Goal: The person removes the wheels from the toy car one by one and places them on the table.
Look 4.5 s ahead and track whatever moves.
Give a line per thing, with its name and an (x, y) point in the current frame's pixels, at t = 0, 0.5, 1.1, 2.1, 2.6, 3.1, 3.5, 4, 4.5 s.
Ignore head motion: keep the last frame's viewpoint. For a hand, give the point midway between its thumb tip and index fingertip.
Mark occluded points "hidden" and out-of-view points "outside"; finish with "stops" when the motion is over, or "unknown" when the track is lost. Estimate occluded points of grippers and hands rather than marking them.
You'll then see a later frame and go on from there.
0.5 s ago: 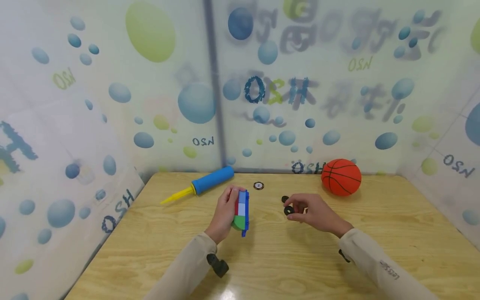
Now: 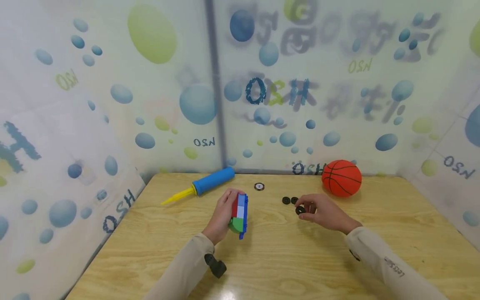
multicolored toy block car: (240, 215) (241, 214) (243, 213) (243, 214) (244, 215) (243, 216) (246, 215) (250, 212) (255, 209)
black toy wheel: (300, 210) (308, 208) (314, 201) stops
left hand: (236, 192) (237, 191) (239, 190) (240, 192) (241, 193) (241, 194) (241, 197) (242, 193) (245, 191)
right hand: (294, 213) (302, 211) (308, 204) (308, 203) (307, 203) (307, 202) (295, 201) (271, 205) (260, 208)

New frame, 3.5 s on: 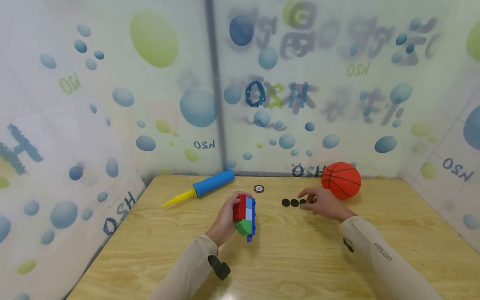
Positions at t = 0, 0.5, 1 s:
multicolored toy block car: (245, 217) (249, 214) (254, 211)
right hand: (295, 203) (270, 207) (259, 209)

